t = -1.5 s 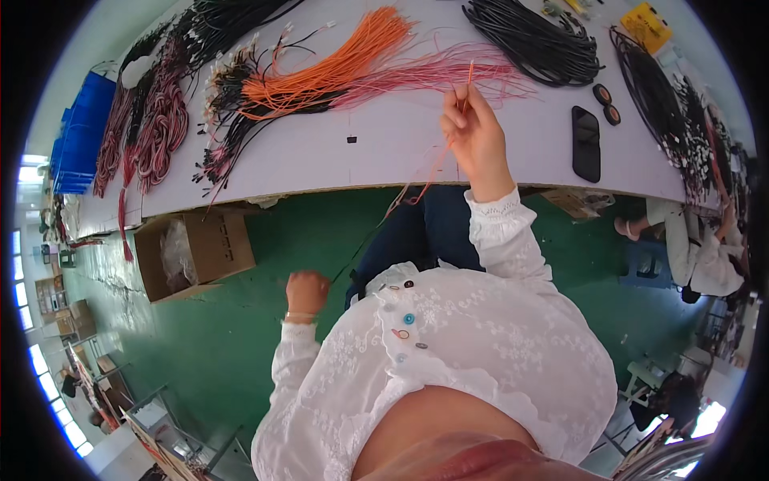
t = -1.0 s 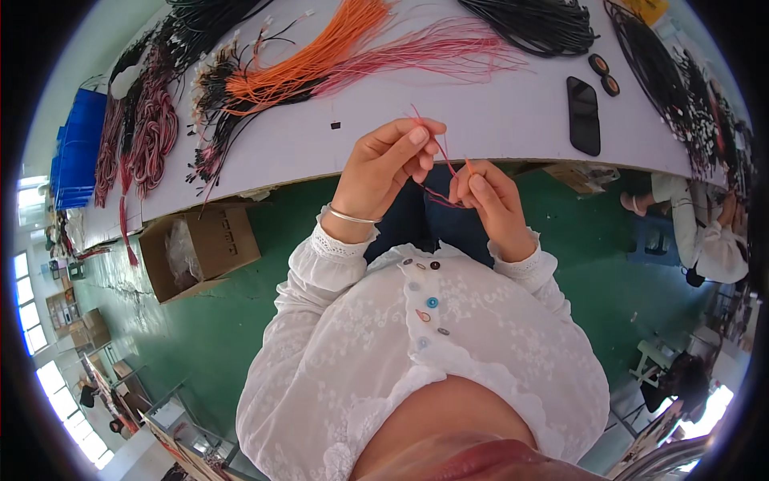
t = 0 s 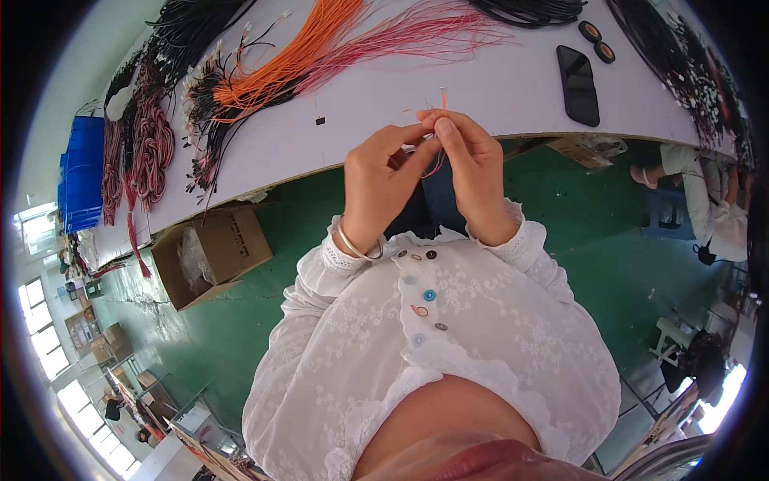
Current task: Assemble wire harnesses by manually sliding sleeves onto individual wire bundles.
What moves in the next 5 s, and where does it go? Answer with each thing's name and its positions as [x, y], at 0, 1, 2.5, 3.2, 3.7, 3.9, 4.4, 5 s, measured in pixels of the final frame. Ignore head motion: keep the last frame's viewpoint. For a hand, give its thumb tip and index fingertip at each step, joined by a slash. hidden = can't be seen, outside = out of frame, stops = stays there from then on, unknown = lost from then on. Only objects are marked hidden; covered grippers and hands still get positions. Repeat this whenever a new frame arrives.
orange and pink wire bundle: [435, 168] [429, 178] [471, 176] [514, 149] [524, 140] [456, 165] [433, 176] [429, 158]
black tube sleeve: hidden hidden hidden outside [490, 94] [410, 148] [357, 144] [349, 125]
left hand: [430, 144]/[430, 132] [414, 130]/[418, 125] [461, 143]/[465, 132] outside [425, 138]/[439, 104] [410, 112]/[434, 99] [388, 145]/[401, 117] [372, 130]/[380, 101]
right hand: [446, 122]/[427, 113] [429, 147]/[423, 135] [477, 144]/[472, 145] [551, 117]/[541, 121] [559, 82]/[548, 82] [451, 120]/[439, 116] [424, 139]/[414, 136] [430, 130]/[425, 125]

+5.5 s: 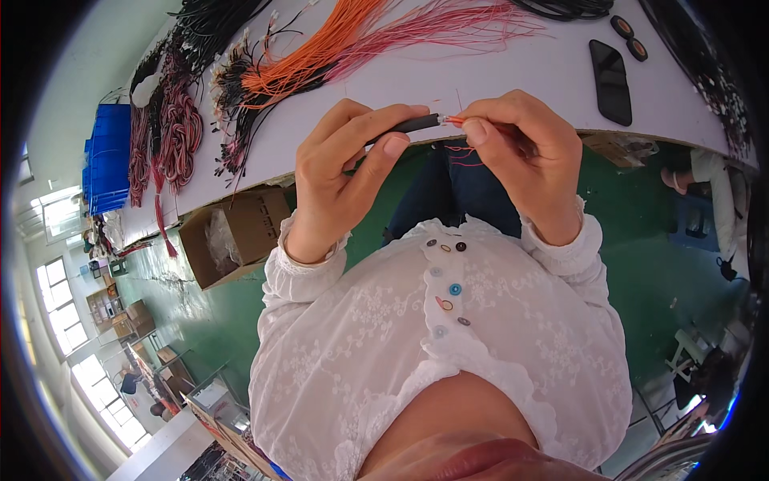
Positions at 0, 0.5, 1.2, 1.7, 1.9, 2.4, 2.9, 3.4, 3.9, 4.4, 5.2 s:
orange and pink wire bundle: [463, 149] [462, 145] [449, 149] [455, 146] [456, 148] [467, 142] [465, 144] [464, 147] [443, 151] [428, 156] [393, 152]
black tube sleeve: [384, 133] [379, 141] [365, 153] [368, 166] [370, 163] [371, 169] [379, 172] [381, 173] [381, 165] [384, 169] [333, 174]
left hand: [400, 135]/[414, 110] [388, 145]/[401, 123] [388, 151]/[402, 133] [388, 159]/[416, 136] [406, 157]/[420, 136] [407, 160]/[399, 138] [416, 165]/[408, 147] [417, 173]/[402, 151] [416, 164]/[409, 144] [410, 157]/[408, 146] [349, 164]/[347, 155]
right hand: [469, 129]/[467, 121] [467, 138]/[459, 127] [461, 156]/[445, 142] [458, 148]/[461, 142] [458, 144]/[447, 139] [450, 161]/[452, 149] [455, 159]/[451, 150] [462, 157]/[459, 151] [438, 144]/[409, 111] [412, 132]/[382, 86] [436, 151]/[437, 146]

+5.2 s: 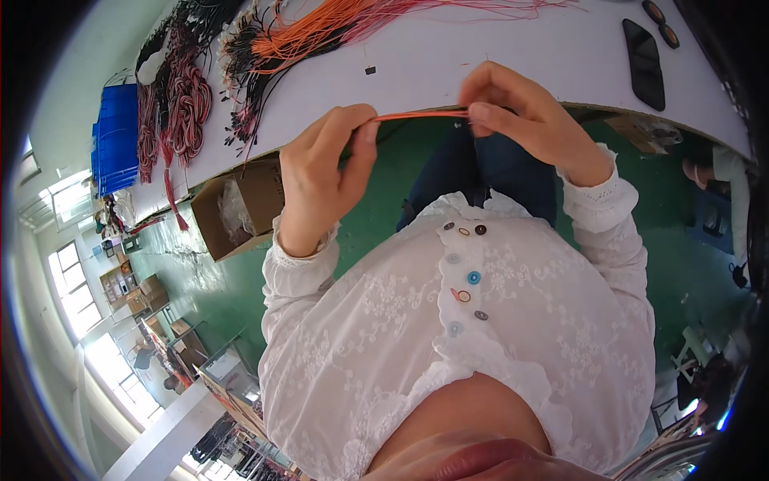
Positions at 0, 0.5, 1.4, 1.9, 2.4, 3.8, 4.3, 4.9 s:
orange and pink wire bundle: [421, 114] [418, 111] [409, 130] [420, 130] [429, 129] [429, 133] [428, 131] [432, 126]
black tube sleeve: [353, 137] [342, 145] [354, 157] [379, 148] [382, 146] [378, 146] [377, 148] [389, 143]
left hand: [371, 126]/[368, 117] [360, 130]/[360, 125] [382, 143]/[381, 136] [395, 139]/[396, 132] [400, 139]/[406, 129] [400, 144]/[404, 128] [403, 141]/[408, 130] [412, 137]/[412, 125]
right hand: [469, 115]/[469, 110] [471, 121]/[470, 109] [443, 123]/[437, 128] [447, 125]/[450, 123] [458, 127]/[453, 123] [465, 136]/[466, 133] [451, 133]/[448, 126] [451, 129]/[446, 119]

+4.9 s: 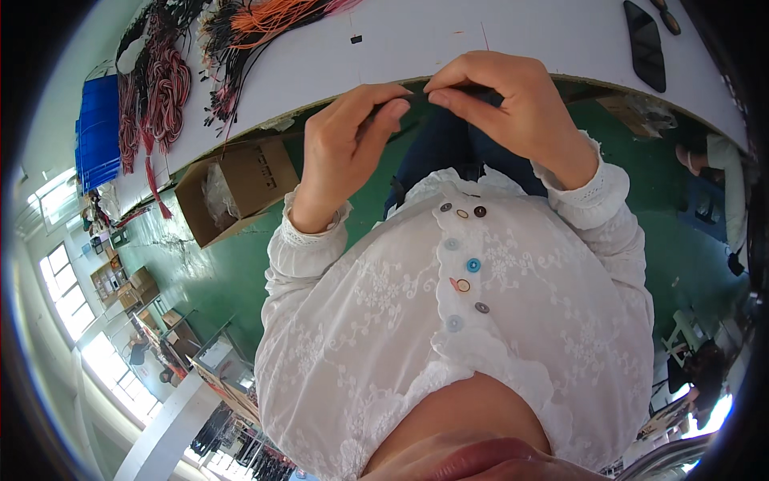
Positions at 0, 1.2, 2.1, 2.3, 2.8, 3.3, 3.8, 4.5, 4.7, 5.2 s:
orange and pink wire bundle: [423, 94] [440, 160] [410, 203] [397, 197] [105, 70] hidden hidden hidden hidden hidden
black tube sleeve: [375, 113] [440, 160] [410, 203] [402, 197] [105, 70] hidden hidden hidden hidden hidden
orange and pink wire bundle: hidden hidden hidden hidden hidden hidden hidden [314, 83] [297, 120] [329, 154]
left hand: [401, 106]/[401, 94] [434, 178]/[438, 174] [413, 202]/[386, 198] [397, 205]/[371, 200] [95, 106]/[98, 92] unknown
right hand: [445, 97]/[439, 87] [456, 123]/[433, 138] [650, 133]/[655, 127] [653, 119]/[665, 110] [537, 16]/[514, 5] [524, 13]/[506, 17] [527, 5]/[507, 7] [304, 13]/[288, 28] outside/[296, 3] [315, 18]/[309, 32]

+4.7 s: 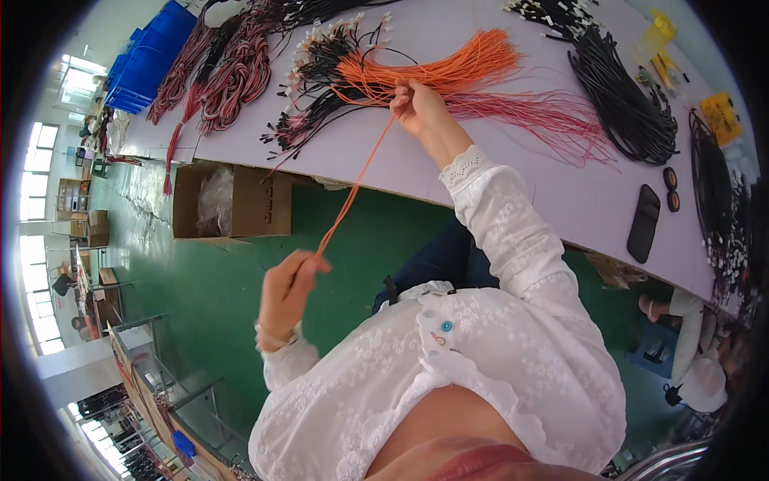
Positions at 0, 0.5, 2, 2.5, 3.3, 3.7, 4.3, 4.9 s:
orange and pink wire bundle: [354, 192] [365, 234] [467, 255] [502, 254] [501, 235] [501, 241] [511, 244] [532, 249]
left hand: [316, 258]/[324, 263] [322, 289]/[327, 292] [339, 283]/[340, 278] [514, 229]/[523, 215] [500, 213]/[508, 210] [506, 221]/[513, 220] [513, 219]/[518, 202] [535, 225]/[544, 222]
right hand: [406, 81]/[394, 83] [411, 113]/[402, 123] [551, 204]/[539, 212] [531, 230]/[512, 232] [507, 241]/[495, 238] [503, 245]/[492, 245] [528, 233]/[520, 226] [544, 240]/[538, 235]

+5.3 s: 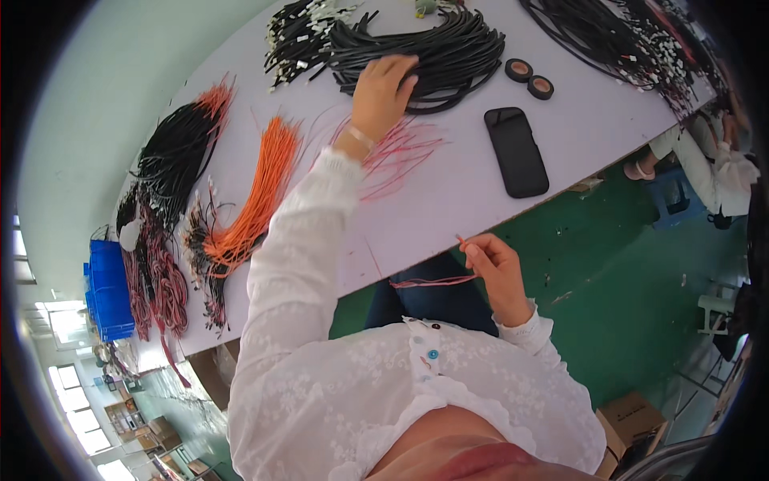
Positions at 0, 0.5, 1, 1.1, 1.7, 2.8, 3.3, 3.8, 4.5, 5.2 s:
orange and pink wire bundle: [435, 283] [439, 263] [354, 324] [353, 327] [349, 329] [356, 329] [354, 335] [358, 334] [364, 332] [365, 322]
black tube sleeve: hidden [417, 196] [331, 327] [317, 332] [325, 348] [325, 346] [327, 348] [327, 350] [326, 357] [332, 352]
left hand: [417, 81]/[415, 66] [395, 207]/[397, 193] [319, 323]/[331, 301] [316, 335]/[325, 316] [330, 349]/[331, 335] [329, 347]/[332, 333] [334, 349]/[337, 336] [332, 350]/[340, 336] [338, 348]/[340, 335] [348, 344]/[340, 337]
right hand: [468, 247]/[461, 249] [515, 197]/[498, 198] [358, 354]/[353, 354] [369, 330]/[362, 327] [364, 328]/[354, 326] [370, 336]/[354, 337] [371, 333]/[351, 337] [370, 337]/[356, 339] [362, 335]/[358, 333] [358, 338]/[365, 330]

